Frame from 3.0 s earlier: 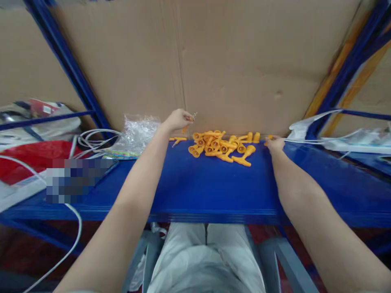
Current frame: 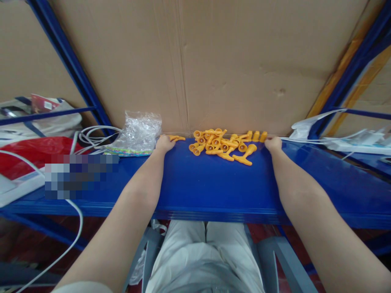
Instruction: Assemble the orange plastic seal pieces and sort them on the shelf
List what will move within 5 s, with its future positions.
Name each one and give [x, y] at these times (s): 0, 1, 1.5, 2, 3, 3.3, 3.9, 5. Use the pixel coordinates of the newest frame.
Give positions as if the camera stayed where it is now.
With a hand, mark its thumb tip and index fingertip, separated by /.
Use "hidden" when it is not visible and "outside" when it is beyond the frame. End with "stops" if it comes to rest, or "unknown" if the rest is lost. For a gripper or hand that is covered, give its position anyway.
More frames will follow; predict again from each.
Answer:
orange T-handle screw piece: [243, 160] [243, 160] [243, 160] [251, 162] [207, 123] [213, 113] [215, 99] [207, 115]
orange plastic sleeve: [251, 149] [251, 149] [253, 150] [253, 150] [228, 111] [229, 110] [230, 104] [222, 116]
left hand: [176, 140]/[172, 142] [178, 140]/[178, 143] [177, 141]/[178, 144] [178, 140]/[179, 143] [219, 101]/[217, 104] [220, 113]/[215, 115] [215, 100]/[219, 101] [213, 117]/[209, 120]
right hand: [265, 140]/[263, 138] [239, 141]/[241, 145] [242, 145]/[244, 147] [243, 150]/[247, 147] [217, 102]/[227, 100] [219, 102]/[228, 100] [223, 96]/[224, 106] [210, 119]/[222, 125]

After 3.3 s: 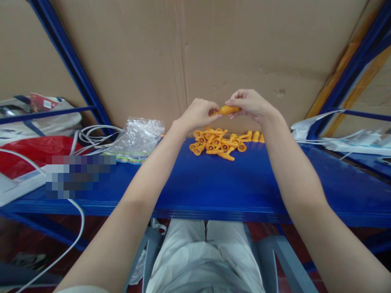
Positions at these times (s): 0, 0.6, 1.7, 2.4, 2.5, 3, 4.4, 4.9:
orange T-handle screw piece: [213, 113] [216, 99] [207, 115] [206, 110] [205, 112] [202, 119] [198, 125] [194, 124]
orange plastic sleeve: [229, 110] [230, 105] [223, 116] [223, 114] [221, 115] [215, 118] [215, 122] [243, 111]
left hand: [220, 113]/[215, 115] [216, 100]/[220, 101] [214, 117]/[210, 120] [210, 113]/[210, 113] [210, 115]/[209, 116] [211, 118]/[205, 123] [213, 123]/[202, 128] [202, 125]/[193, 128]
right hand: [219, 102]/[229, 100] [224, 96]/[225, 106] [210, 119]/[223, 125] [211, 117]/[219, 122] [212, 119]/[216, 123] [213, 119]/[212, 118] [216, 123]/[211, 121] [238, 114]/[236, 109]

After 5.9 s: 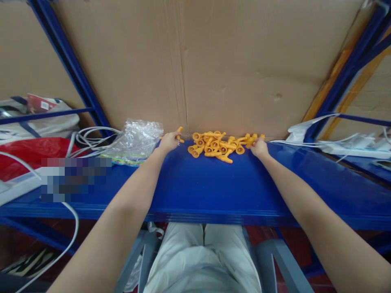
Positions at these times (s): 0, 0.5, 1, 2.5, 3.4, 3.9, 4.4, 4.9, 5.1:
orange T-handle screw piece: hidden hidden hidden hidden hidden hidden [229, 115] [212, 134] [204, 132]
orange plastic sleeve: [240, 149] [240, 149] [240, 149] [241, 148] [237, 144] [237, 139] [245, 123] [225, 139] [223, 140]
left hand: [176, 140]/[181, 136] [177, 137]/[181, 137] [174, 144]/[180, 138] [183, 138]/[186, 131] [210, 144]/[214, 133] [211, 141]/[212, 138] [209, 135]/[215, 126] [207, 139]/[215, 132] [208, 140]/[214, 137]
right hand: [249, 147]/[250, 142] [249, 145]/[247, 144] [248, 145]/[247, 144] [240, 141]/[238, 144] [235, 147]/[230, 140] [237, 140]/[231, 139] [244, 129]/[241, 119] [222, 140]/[219, 136] [221, 142]/[218, 137]

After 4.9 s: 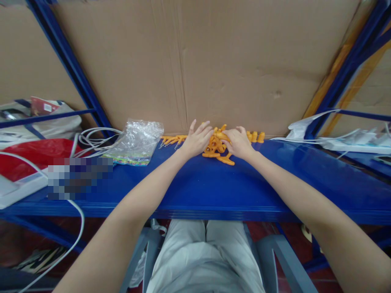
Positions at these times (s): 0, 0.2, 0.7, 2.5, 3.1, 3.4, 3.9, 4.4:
orange T-handle screw piece: [212, 133] [204, 131] [205, 133] [174, 130] [177, 139] [181, 138] stops
orange plastic sleeve: [225, 137] [222, 138] [220, 137] hidden [255, 137] stops
left hand: [207, 137]/[215, 131] [208, 139]/[214, 136] [210, 140]/[210, 141] [175, 136]/[177, 134] [180, 147]/[182, 143] [180, 146]/[182, 143] [179, 145]/[183, 145] [188, 138]/[194, 138]

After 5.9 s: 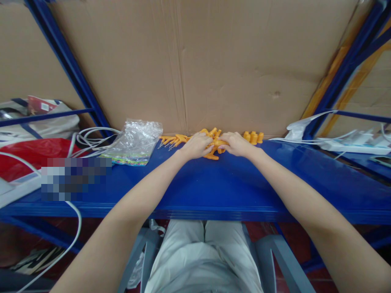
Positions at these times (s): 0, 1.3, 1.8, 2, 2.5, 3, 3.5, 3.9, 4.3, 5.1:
orange T-handle screw piece: [209, 143] [200, 141] [201, 139] [201, 138] [203, 138] [184, 131] [175, 130] [175, 136] [176, 141] [175, 139]
orange plastic sleeve: [222, 143] [219, 136] [220, 135] [221, 135] [222, 135] [251, 129] [262, 140] stops
left hand: [214, 146]/[209, 147] [208, 128]/[209, 139] [202, 122]/[211, 136] [201, 120]/[210, 136] [205, 124]/[212, 138] [180, 120]/[187, 124] [178, 132]/[177, 127] [179, 131]/[177, 130] [180, 130]/[178, 136] [172, 121]/[177, 132]
right hand: [218, 146]/[215, 144] [220, 134]/[215, 136] [224, 133]/[219, 135] [225, 134]/[219, 134] [225, 136]/[220, 134] [248, 132]/[249, 128] [258, 141]/[262, 144] [260, 145]/[260, 144] stops

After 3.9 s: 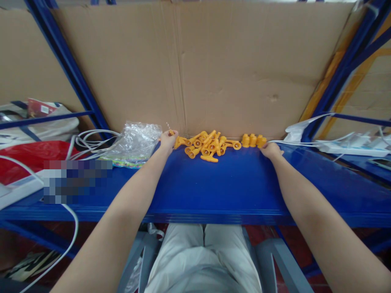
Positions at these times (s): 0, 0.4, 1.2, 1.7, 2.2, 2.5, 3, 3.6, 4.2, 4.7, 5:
orange T-handle screw piece: [224, 142] [224, 142] [224, 142] [224, 142] [224, 142] [224, 142] [233, 136] [218, 118] [199, 132] [200, 133] [202, 135]
orange plastic sleeve: [236, 145] [236, 145] [236, 145] [236, 145] [236, 145] [236, 145] [241, 141] [234, 129] [218, 137] stops
left hand: [178, 134]/[177, 132] [180, 133]/[177, 138] [171, 124]/[176, 134] [181, 149]/[182, 140] [178, 145]/[182, 144] [179, 146]/[183, 144] [179, 146]/[184, 145] [183, 133]/[187, 125] [203, 138]/[209, 136] [205, 142]/[208, 142] [209, 141]/[209, 144]
right hand: [260, 147]/[259, 147] [260, 149]/[256, 148] [260, 148]/[257, 148] [260, 149]/[258, 148] [259, 149]/[258, 149] [246, 140]/[248, 145] [238, 142]/[239, 144] [233, 134]/[231, 125] [220, 141]/[212, 132] [216, 144]/[212, 138] [219, 139]/[214, 139]

